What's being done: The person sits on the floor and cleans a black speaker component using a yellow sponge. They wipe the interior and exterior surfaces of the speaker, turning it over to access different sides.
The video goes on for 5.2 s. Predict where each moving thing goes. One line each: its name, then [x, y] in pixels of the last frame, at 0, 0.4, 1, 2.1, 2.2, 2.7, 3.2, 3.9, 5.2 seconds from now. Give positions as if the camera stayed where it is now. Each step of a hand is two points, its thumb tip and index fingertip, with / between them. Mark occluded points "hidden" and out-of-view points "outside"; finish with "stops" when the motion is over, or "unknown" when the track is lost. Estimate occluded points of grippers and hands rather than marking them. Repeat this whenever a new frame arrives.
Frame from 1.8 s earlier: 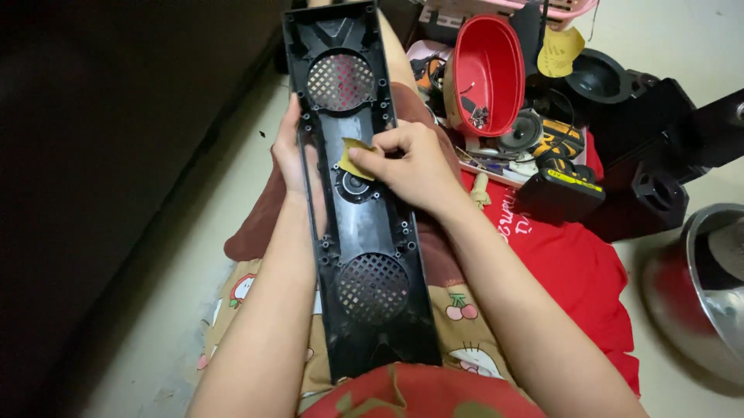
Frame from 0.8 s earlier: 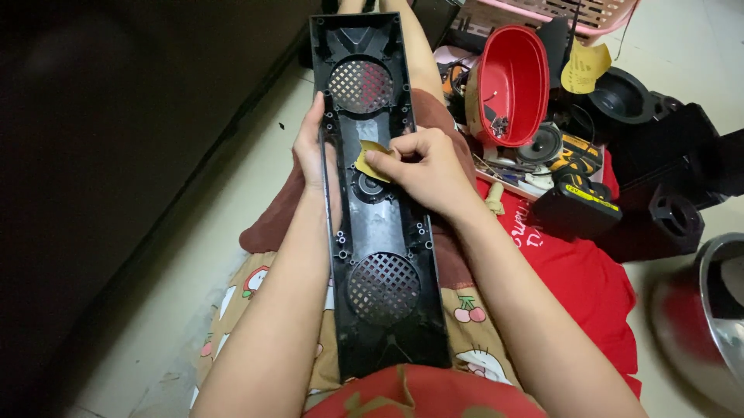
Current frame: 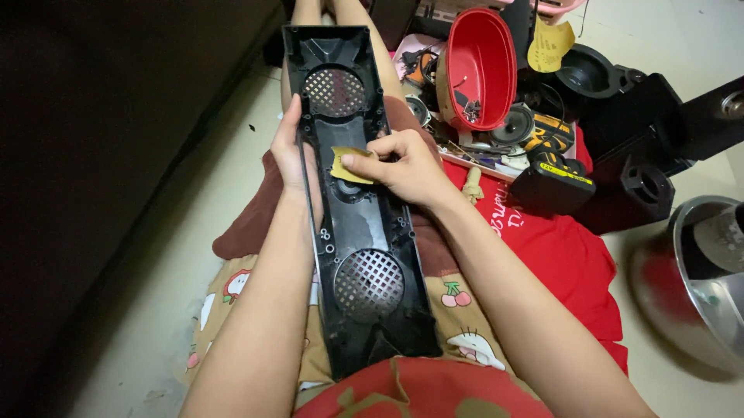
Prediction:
long black speaker panel: [352, 192] [359, 193] [376, 192] [372, 192] [372, 193] [371, 194] [371, 194] [370, 195] [351, 189]
small yellow sponge sheet: [351, 165] [358, 163] [388, 148] [380, 154] [380, 138] [379, 141] [380, 149] [378, 149] [385, 147]
left hand: [282, 104]/[310, 95] [320, 92]/[341, 92] [368, 96]/[394, 111] [344, 104]/[372, 95] [348, 107]/[378, 104] [347, 108]/[377, 106] [347, 108]/[378, 104] [347, 108]/[377, 106] [313, 99]/[346, 95]
right hand: [343, 168]/[373, 187] [350, 169]/[372, 184] [391, 147]/[387, 160] [378, 154]/[377, 167] [381, 149]/[378, 159] [381, 154]/[395, 171] [387, 163]/[385, 173] [386, 162]/[384, 174] [393, 137]/[383, 155]

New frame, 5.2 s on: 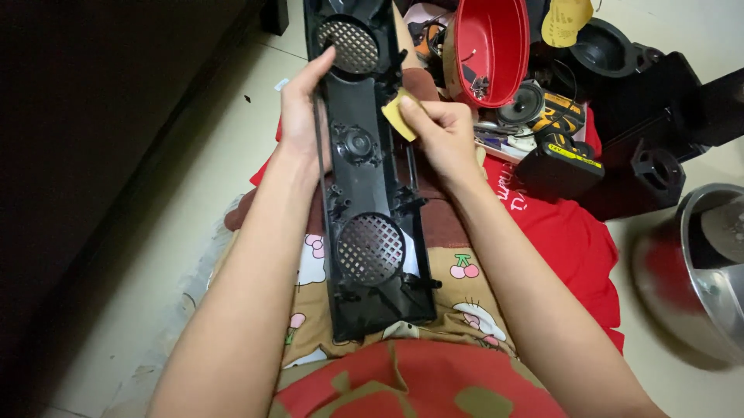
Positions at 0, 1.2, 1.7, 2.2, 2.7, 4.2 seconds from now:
long black speaker panel: [363, 157] [371, 163] stops
small yellow sponge sheet: [400, 115] [410, 123] [407, 125] [408, 125] [410, 123] [437, 83]
left hand: [327, 54]/[361, 55] [348, 64]/[379, 67] [349, 63]/[380, 67] [343, 63]/[377, 68] [351, 63]/[381, 69] [359, 69]/[389, 78]
right hand: [409, 104]/[397, 123] [421, 105]/[414, 134] [416, 107]/[415, 139] [417, 107]/[422, 144] [418, 108]/[420, 143] [442, 79]/[433, 98]

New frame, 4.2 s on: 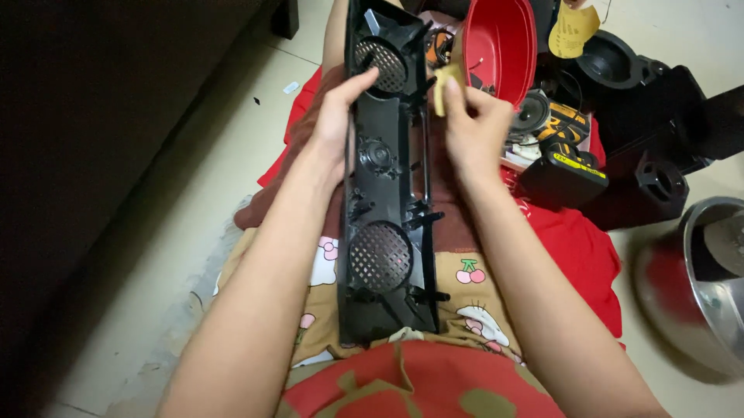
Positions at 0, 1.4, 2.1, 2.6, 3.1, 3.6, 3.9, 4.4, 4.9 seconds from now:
small yellow sponge sheet: [445, 88] [424, 98] [416, 116] [421, 117] [419, 113] [424, 110] [418, 117] [408, 136] [405, 137]
left hand: [371, 73]/[398, 83] [375, 84]/[399, 100] [385, 84]/[396, 98] [385, 87]/[397, 100] [381, 82]/[393, 94] [381, 84]/[392, 96] [381, 83]/[392, 91] [384, 85]/[397, 100] [382, 86]/[392, 98]
right hand: [450, 85]/[441, 103] [434, 89]/[429, 85] [416, 107]/[412, 99] [420, 115]/[445, 84] [428, 113]/[435, 121] [427, 107]/[443, 92] [437, 103]/[427, 92] [417, 121]/[431, 110] [416, 123]/[430, 104]

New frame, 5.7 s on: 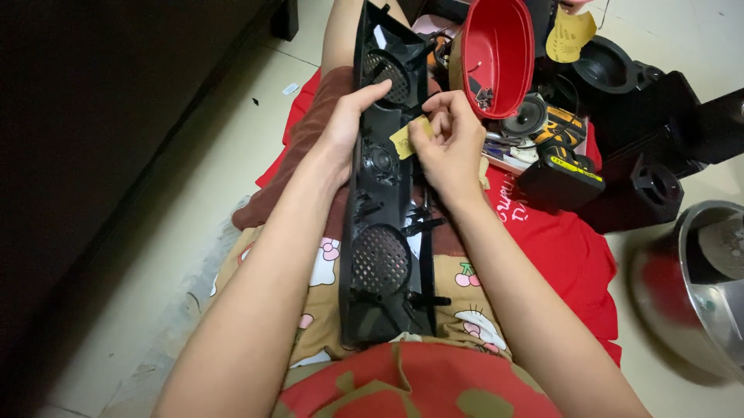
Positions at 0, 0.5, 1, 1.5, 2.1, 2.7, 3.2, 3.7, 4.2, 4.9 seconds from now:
right hand: [417, 124]/[426, 109] [431, 119]/[437, 106] [431, 117]/[442, 100] [425, 120]/[442, 102] [427, 125]/[444, 107] [426, 127]/[442, 109] [427, 128]/[442, 108] [425, 128]/[441, 109] [422, 129]/[437, 109] [429, 131]/[435, 113]

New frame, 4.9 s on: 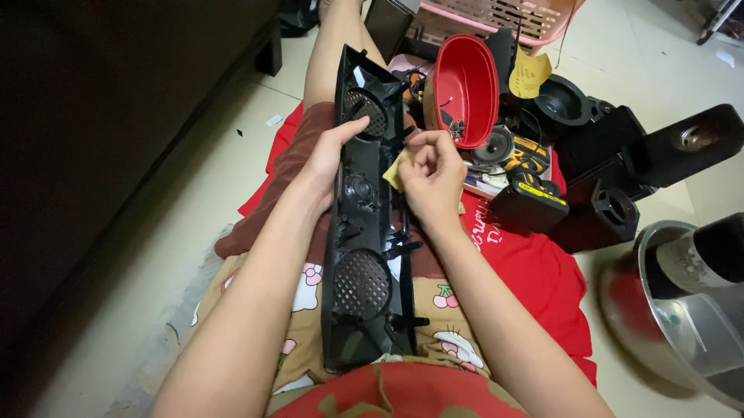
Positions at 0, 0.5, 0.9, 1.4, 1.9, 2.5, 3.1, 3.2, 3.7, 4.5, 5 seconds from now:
right hand: [407, 161]/[412, 145] [413, 150]/[422, 139] [407, 156]/[415, 144] [417, 152]/[426, 141] [419, 156]/[427, 144] [421, 153]/[428, 140] [417, 158]/[423, 142] [421, 154]/[426, 140] [423, 158]/[429, 148] [418, 150]/[423, 140] [409, 156]/[415, 146]

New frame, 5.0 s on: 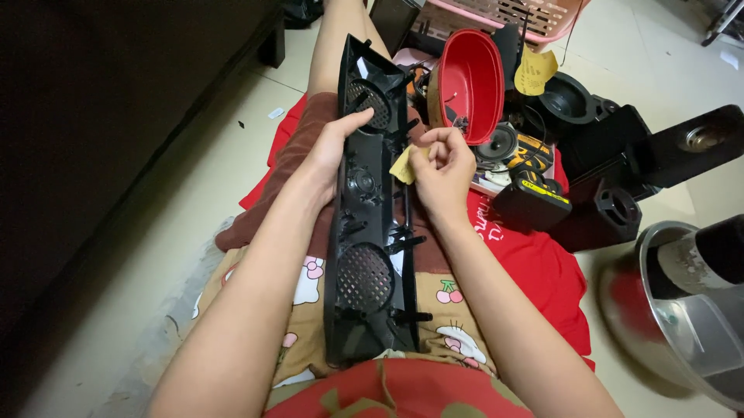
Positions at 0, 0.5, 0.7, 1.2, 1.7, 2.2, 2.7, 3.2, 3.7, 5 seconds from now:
small yellow sponge sheet: [405, 165] [415, 152] [427, 132] [364, 92] [366, 98] [367, 104] [365, 108] [364, 108] [361, 100] [362, 100]
left hand: [370, 111]/[377, 124] [371, 111]/[376, 125] [371, 112]/[379, 126] [369, 116]/[385, 131] [368, 135]/[380, 142] [365, 135]/[376, 144] [385, 139]/[374, 137] [366, 133]/[372, 139] [367, 131]/[372, 136] [380, 136]/[370, 136]
right hand: [414, 152]/[420, 141] [430, 136]/[438, 131] [441, 119]/[449, 119] [370, 85]/[379, 84] [374, 93]/[378, 79] [372, 95]/[374, 74] [363, 91]/[374, 93] [368, 103]/[377, 85] [374, 108]/[370, 88] [368, 99]/[367, 87]

